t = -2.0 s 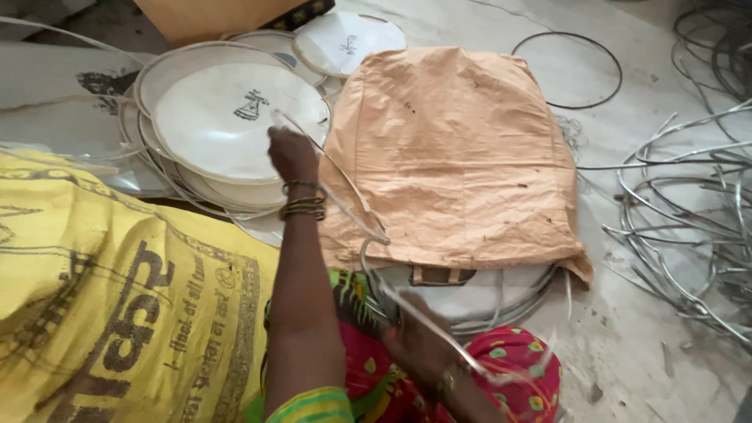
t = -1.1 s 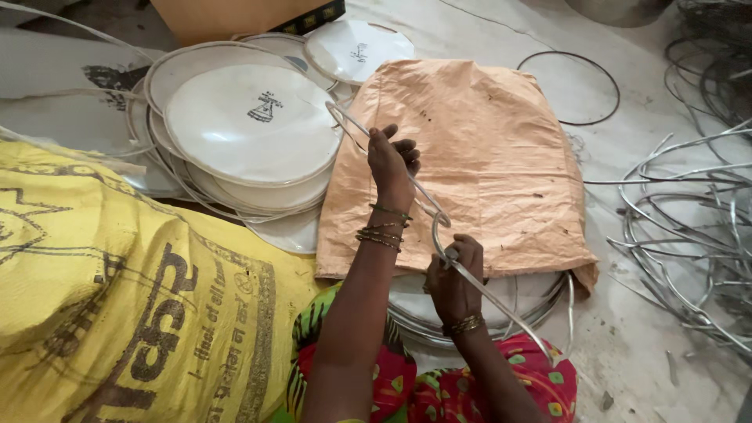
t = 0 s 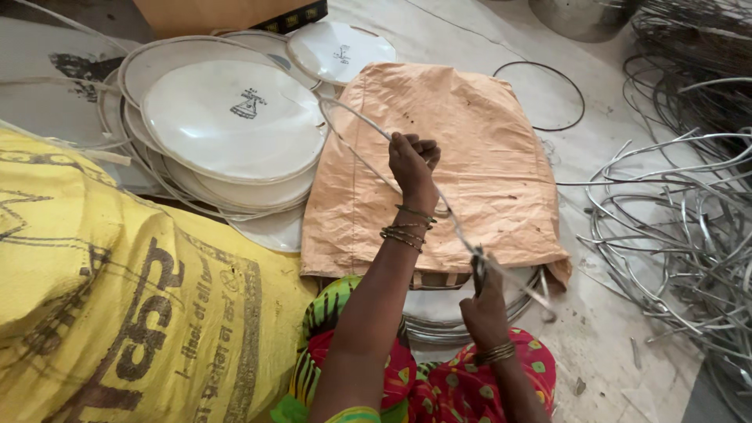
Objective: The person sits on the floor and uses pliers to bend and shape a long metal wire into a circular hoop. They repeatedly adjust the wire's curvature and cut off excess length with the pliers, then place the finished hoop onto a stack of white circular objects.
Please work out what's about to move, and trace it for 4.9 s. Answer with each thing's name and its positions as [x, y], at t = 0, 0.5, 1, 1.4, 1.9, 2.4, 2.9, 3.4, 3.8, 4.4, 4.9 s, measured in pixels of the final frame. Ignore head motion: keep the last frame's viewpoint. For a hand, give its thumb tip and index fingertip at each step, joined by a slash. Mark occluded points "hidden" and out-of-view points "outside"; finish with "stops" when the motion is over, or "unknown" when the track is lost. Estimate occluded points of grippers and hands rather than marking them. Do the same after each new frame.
red-handled pliers: [479, 277] [490, 275] [482, 243] [483, 245] [471, 243] [444, 252] [419, 241] [471, 322] [479, 288] [497, 258] [467, 237]
bent silver metal rim strip: [499, 270] [511, 265] [510, 254] [517, 253] [527, 244] [499, 262] [467, 262] [487, 328] [505, 287] [536, 273] [537, 274]
thin dark wire ring: [388, 162] [394, 165] [387, 170] [390, 172] [385, 188] [370, 188] [327, 204] [323, 227] [356, 206] [367, 205] [374, 201]
translucent white plastic ring: [388, 162] [394, 165] [387, 170] [390, 172] [385, 188] [370, 188] [327, 204] [323, 227] [356, 206] [367, 205] [374, 201]
left hand: [393, 134]/[415, 137] [404, 136]/[424, 141] [408, 136]/[427, 142] [410, 136]/[429, 142] [408, 133]/[431, 136] [408, 146]/[416, 151] [337, 138]/[357, 144] [302, 140]/[321, 139] [357, 132]/[375, 140] [397, 149]/[408, 153] [412, 148]/[421, 154]
right hand: [472, 301]/[480, 261] [484, 291]/[498, 260] [475, 266]/[482, 231] [477, 263]/[485, 228] [467, 259]/[478, 237] [445, 268]/[448, 257] [419, 264]/[416, 238] [462, 334]/[472, 323] [468, 298]/[479, 283] [484, 269]/[497, 247] [461, 253]/[465, 230]

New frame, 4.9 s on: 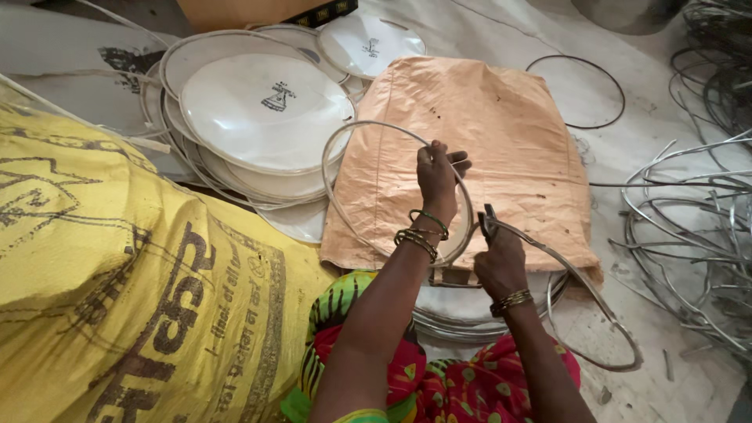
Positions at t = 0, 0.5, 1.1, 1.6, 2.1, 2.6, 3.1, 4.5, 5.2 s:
red-handled pliers: [491, 235] [461, 263] [594, 319] [525, 280] [451, 280] [443, 319] [443, 319] [437, 312] [427, 307]
bent silver metal rim strip: [564, 276] [527, 292] [624, 297] [592, 312] [565, 220] [500, 158] [503, 106] hidden hidden
thin dark wire ring: [397, 195] [381, 193] [326, 198] [361, 191] stops
translucent white plastic ring: [397, 195] [381, 193] [326, 198] [361, 191] stops
left hand: [438, 143]/[447, 149] [409, 135]/[426, 142] [313, 118]/[328, 129] [498, 254]/[497, 244] [449, 172]/[454, 187] [396, 159]/[406, 173] [374, 152]/[390, 168] [289, 156]/[294, 158] [316, 215]/[318, 218]
right hand: [484, 251]/[489, 227] [452, 266]/[454, 239] [560, 314]/[572, 301] [506, 292]/[518, 258] [451, 303]/[455, 265] [456, 294]/[472, 293] [562, 277]/[556, 266] [453, 312]/[454, 303] [436, 299]/[436, 292]

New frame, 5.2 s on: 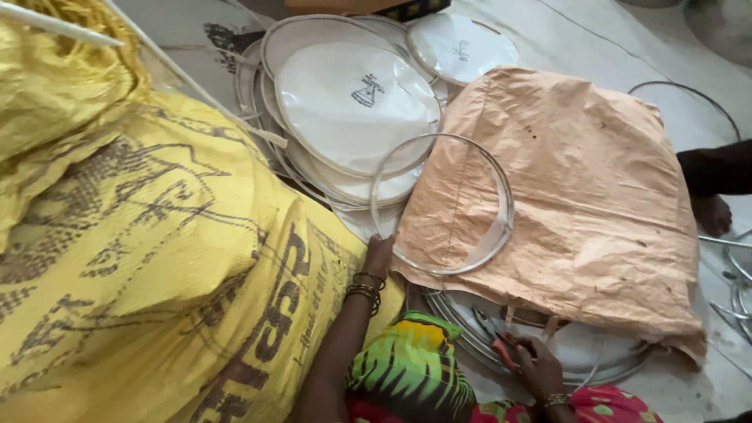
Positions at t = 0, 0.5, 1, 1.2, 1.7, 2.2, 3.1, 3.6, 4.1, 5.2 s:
red-handled pliers: [498, 342] [505, 348] [512, 354] stops
thin dark wire ring: [442, 204] [450, 211] [433, 228] [425, 234] [433, 241] [433, 253] [507, 271] [459, 263] [512, 267] [547, 253]
translucent white plastic ring: [442, 204] [450, 211] [433, 227] [425, 233] [431, 241] [427, 252] [542, 279] [664, 302] [507, 57] [348, 93]
left hand: [396, 225]/[396, 228] [418, 231]/[420, 229] [452, 238]/[454, 234] [461, 237]/[466, 233] [468, 244]/[462, 239] [473, 246]/[447, 247] [495, 210]/[509, 209] [466, 237]/[479, 221] [508, 296]/[520, 286] [472, 279]/[491, 267]
right hand: [514, 337]/[512, 329] [445, 263]/[451, 249] [477, 248]/[482, 238] [475, 245]/[477, 233] [482, 236]/[475, 247] [466, 240]/[455, 242] [666, 299]/[645, 303] outside [620, 85]/[604, 85] [529, 279]/[503, 270]

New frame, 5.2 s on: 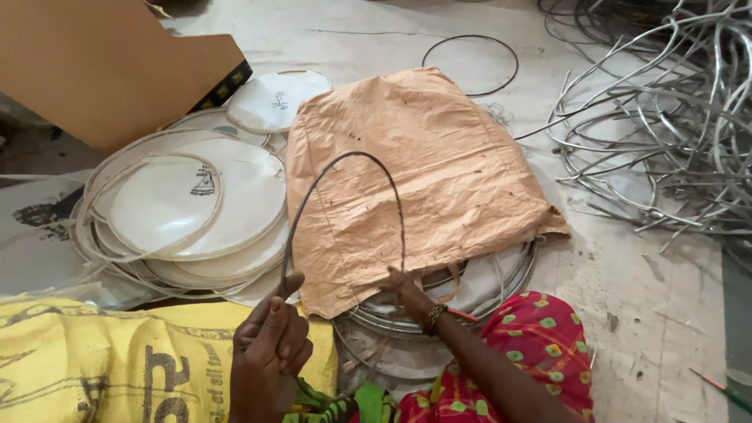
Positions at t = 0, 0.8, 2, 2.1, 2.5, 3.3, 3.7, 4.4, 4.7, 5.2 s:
red-handled pliers: [461, 315] [461, 315] [461, 315] [461, 315] [461, 315] [422, 312] [496, 272] [610, 339] stops
thin dark wire ring: [344, 241] [456, 110] hidden hidden hidden hidden hidden hidden hidden hidden
large silver metal hoop: hidden hidden hidden hidden hidden hidden hidden hidden [441, 266] [431, 254]
peach woven bag: [414, 182] [414, 182] [408, 165] [403, 157] [400, 156] [404, 190] stops
left hand: [278, 303]/[301, 281] [385, 279]/[352, 236] [358, 279]/[328, 239] [363, 278]/[334, 238] [359, 283]/[329, 240] [361, 279]/[334, 238] [353, 293]/[327, 248] [339, 300]/[314, 258] [328, 298]/[302, 258] [402, 351]/[370, 313]
right hand: [387, 257]/[377, 260] [434, 218]/[423, 222] [463, 219]/[457, 208] [456, 201]/[450, 187] [443, 210]/[439, 191] [423, 322]/[433, 301] [518, 302]/[511, 268] [484, 266]/[502, 260] [485, 249]/[486, 249] [505, 214]/[498, 206]

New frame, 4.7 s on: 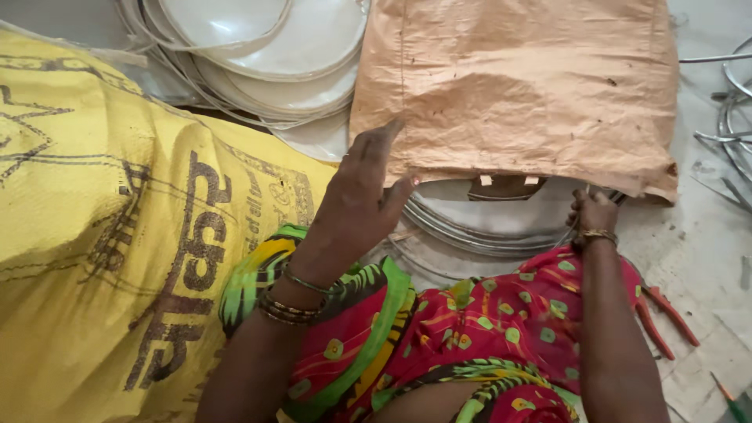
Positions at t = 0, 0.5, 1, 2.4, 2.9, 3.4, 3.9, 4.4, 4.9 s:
large silver metal hoop: [511, 182] [520, 167] [552, 201] [499, 121] [528, 89] [545, 87] [574, 82] [637, 107] [614, 126]
left hand: [414, 176]/[400, 113] [457, 258]/[431, 205] [467, 232]/[455, 232] [297, 107]/[317, 98] [291, 100]/[317, 92] [295, 104]/[321, 89] [306, 109]/[333, 95] [315, 111]/[342, 101] [315, 109]/[340, 101]
right hand: [574, 182]/[574, 183] [647, 152]/[642, 139] [710, 202]/[695, 185] [732, 211]/[667, 171] [743, 204]/[685, 168] [733, 213]/[716, 193] outside outside outside

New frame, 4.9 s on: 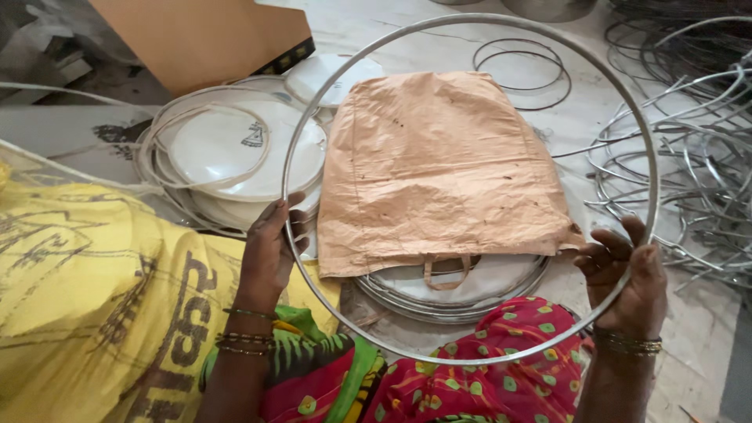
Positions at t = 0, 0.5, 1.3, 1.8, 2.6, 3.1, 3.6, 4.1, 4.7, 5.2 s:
large silver metal hoop: [470, 188] [453, 218] [454, 235] [447, 233] [434, 184] [434, 183] [433, 172] [422, 163] [452, 159] [443, 178]
left hand: [281, 203]/[299, 198] [280, 207]/[297, 197] [284, 206]/[302, 198] [281, 207]/[299, 197] [257, 201]/[270, 195] [253, 198]/[267, 191] [242, 206]/[257, 203] [225, 218]/[247, 218] [245, 208]/[264, 204] [262, 220]/[281, 216]
right hand: [653, 251]/[625, 232] [684, 256]/[613, 224] [671, 255]/[603, 229] [657, 256]/[600, 226] [602, 248]/[596, 226] [595, 247]/[595, 225] [593, 248]/[593, 229] [593, 252]/[596, 232] [589, 248]/[586, 230] [579, 224]/[571, 207]

